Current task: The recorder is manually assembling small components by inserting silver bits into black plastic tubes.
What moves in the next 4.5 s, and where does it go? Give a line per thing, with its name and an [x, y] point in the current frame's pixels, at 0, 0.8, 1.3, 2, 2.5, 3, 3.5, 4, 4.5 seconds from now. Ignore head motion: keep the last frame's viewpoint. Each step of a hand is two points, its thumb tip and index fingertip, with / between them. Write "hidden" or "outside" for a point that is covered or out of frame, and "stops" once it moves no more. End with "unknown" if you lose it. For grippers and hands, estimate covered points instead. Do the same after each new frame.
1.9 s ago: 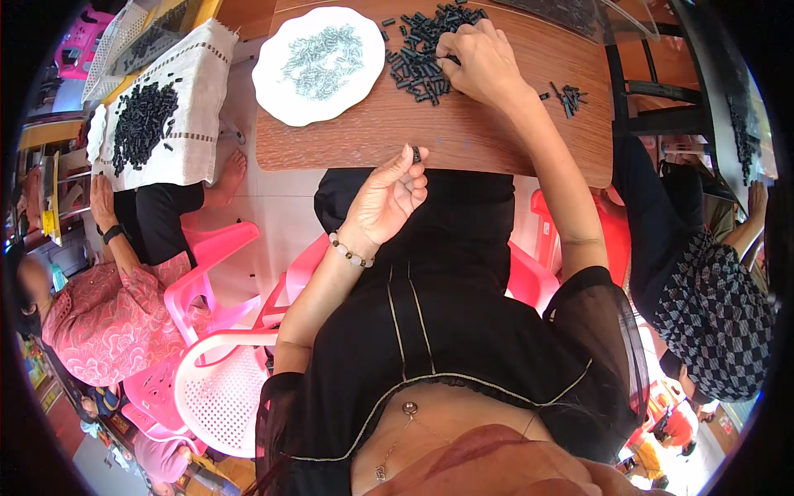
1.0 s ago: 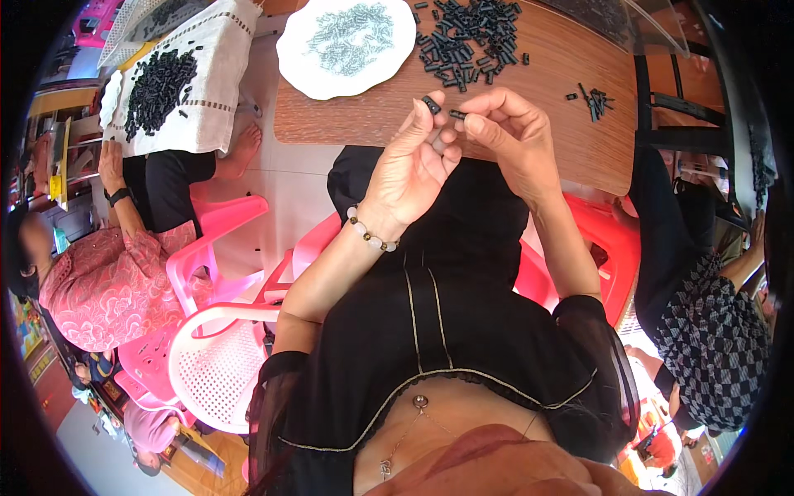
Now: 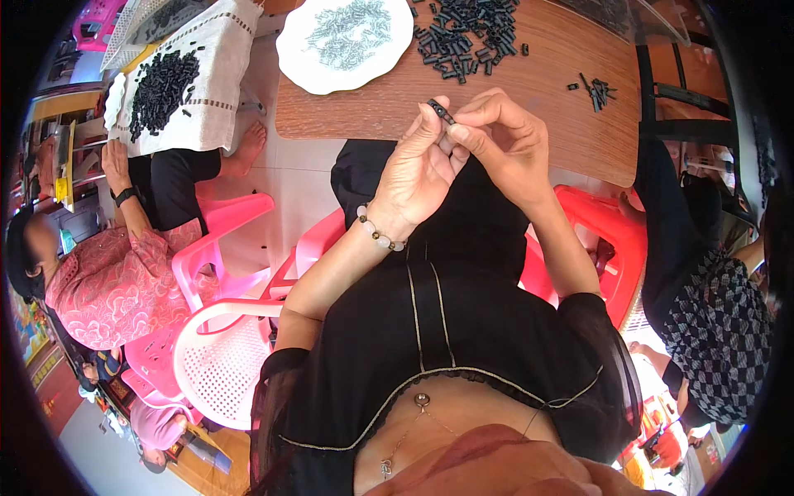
small black plastic tube: [437, 108] [440, 122] [445, 128] [448, 137] [455, 146] [452, 135] [455, 135] [459, 141] [462, 139]
small black plastic tube: [448, 119] [451, 133] [455, 137] [457, 147] [461, 156] [461, 145] [465, 144] [467, 151] [471, 148]
left hand: [421, 107]/[438, 102] [429, 125]/[444, 120] [431, 129]/[452, 127] [434, 137]/[457, 135] [441, 148]/[463, 144] [434, 133]/[466, 119] [436, 137]/[462, 126] [440, 141]/[467, 131] [437, 134]/[468, 131]
right hand: [457, 135]/[458, 125] [456, 141]/[460, 139] [458, 147]/[463, 137] [459, 157]/[445, 127] [457, 160]/[450, 136] [456, 159]/[447, 120] [469, 159]/[476, 121] [470, 160]/[480, 145] [476, 155]/[484, 144]

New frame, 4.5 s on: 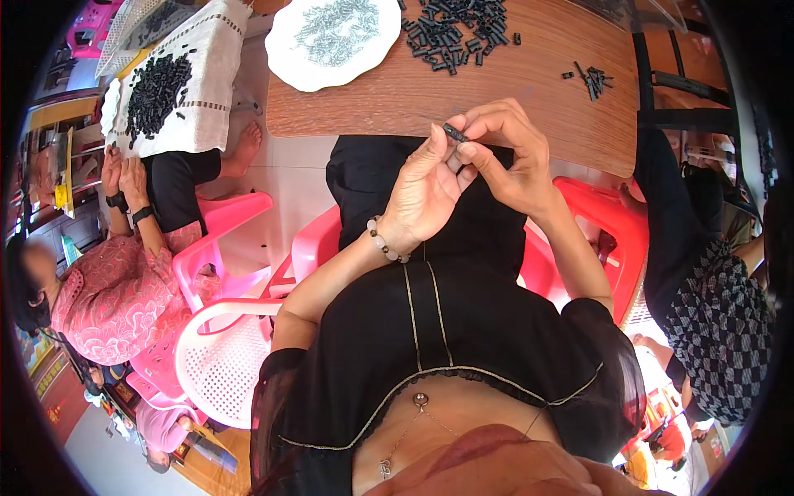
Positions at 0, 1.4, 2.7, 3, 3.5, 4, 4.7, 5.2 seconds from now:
small black plastic tube: hidden hidden [474, 93] [444, 108] [434, 110] [405, 98] [377, 105] [364, 87]
left hand: [426, 126]/[459, 122] [428, 107]/[452, 106] [447, 102]/[468, 102] [430, 112]/[445, 106] [418, 113]/[436, 113] [390, 105]/[408, 100] [363, 108]/[375, 100] [350, 95]/[364, 88]
right hand: [466, 146]/[475, 134] outside [485, 102]/[491, 80] [458, 120]/[459, 99] [447, 112]/[440, 93] [418, 98]/[416, 85] [367, 38]/[368, 36] [360, 20]/[365, 19]

